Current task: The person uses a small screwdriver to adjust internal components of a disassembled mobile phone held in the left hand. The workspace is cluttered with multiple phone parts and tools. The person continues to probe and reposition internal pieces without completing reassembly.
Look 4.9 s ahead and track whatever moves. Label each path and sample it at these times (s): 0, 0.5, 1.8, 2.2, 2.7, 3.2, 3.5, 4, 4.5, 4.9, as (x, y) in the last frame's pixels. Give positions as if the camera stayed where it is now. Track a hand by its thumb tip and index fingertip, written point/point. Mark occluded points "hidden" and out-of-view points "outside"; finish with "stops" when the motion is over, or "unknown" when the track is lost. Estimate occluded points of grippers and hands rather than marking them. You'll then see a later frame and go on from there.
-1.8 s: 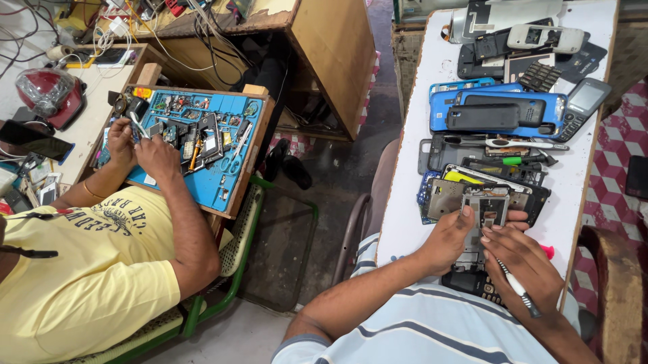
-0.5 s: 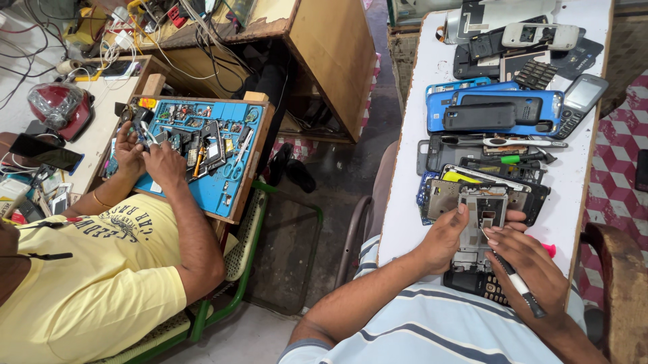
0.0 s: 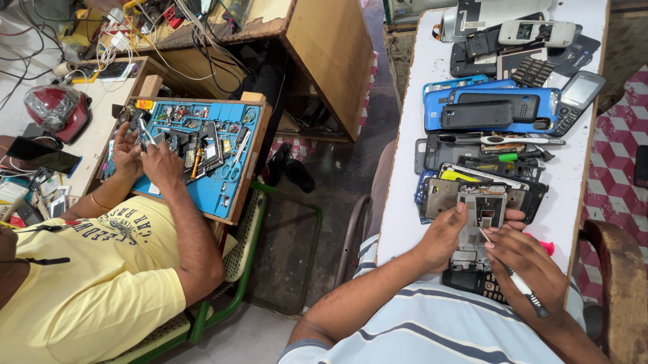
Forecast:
left hand: (460, 202)/(500, 210) (461, 203)/(496, 210) (461, 204)/(507, 206) (467, 204)/(513, 205) (468, 205)/(515, 209) (468, 206)/(514, 211) (467, 206)/(517, 212) (467, 205)/(514, 211) stops
right hand: (489, 256)/(492, 242) (491, 256)/(494, 241) (499, 258)/(506, 248) (497, 258)/(500, 247) (498, 257)/(499, 243) (497, 258)/(495, 242) (497, 257)/(495, 241) (498, 256)/(498, 241) (499, 255)/(503, 247) (498, 256)/(497, 242)

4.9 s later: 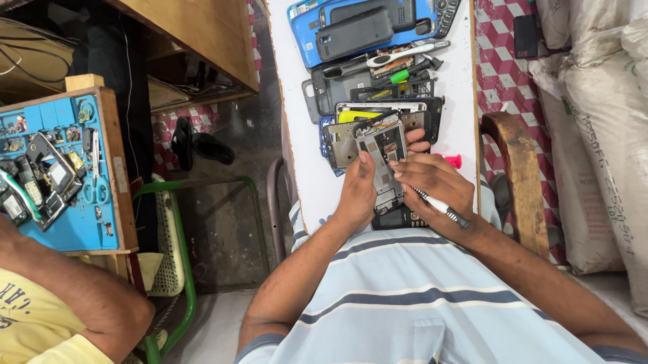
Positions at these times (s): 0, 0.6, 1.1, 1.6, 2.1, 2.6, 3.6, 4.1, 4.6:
small black and white screwdriver: (431, 199) (431, 197) (444, 189) (445, 195) (456, 198) (448, 186) (441, 192) stops
left hand: (360, 151)/(408, 128) (359, 149)/(409, 131) (360, 149)/(409, 129) (360, 149)/(408, 133) (358, 147)/(406, 132) (356, 147)/(405, 129) (361, 151)/(406, 132) (364, 154)/(399, 144) (364, 155)/(401, 147)
right hand: (404, 185)/(399, 174) (404, 182)/(398, 168) (410, 184)/(412, 168) (414, 189)/(418, 179) (423, 206)/(415, 179) (411, 199)/(409, 165) (412, 181)/(408, 171) stops

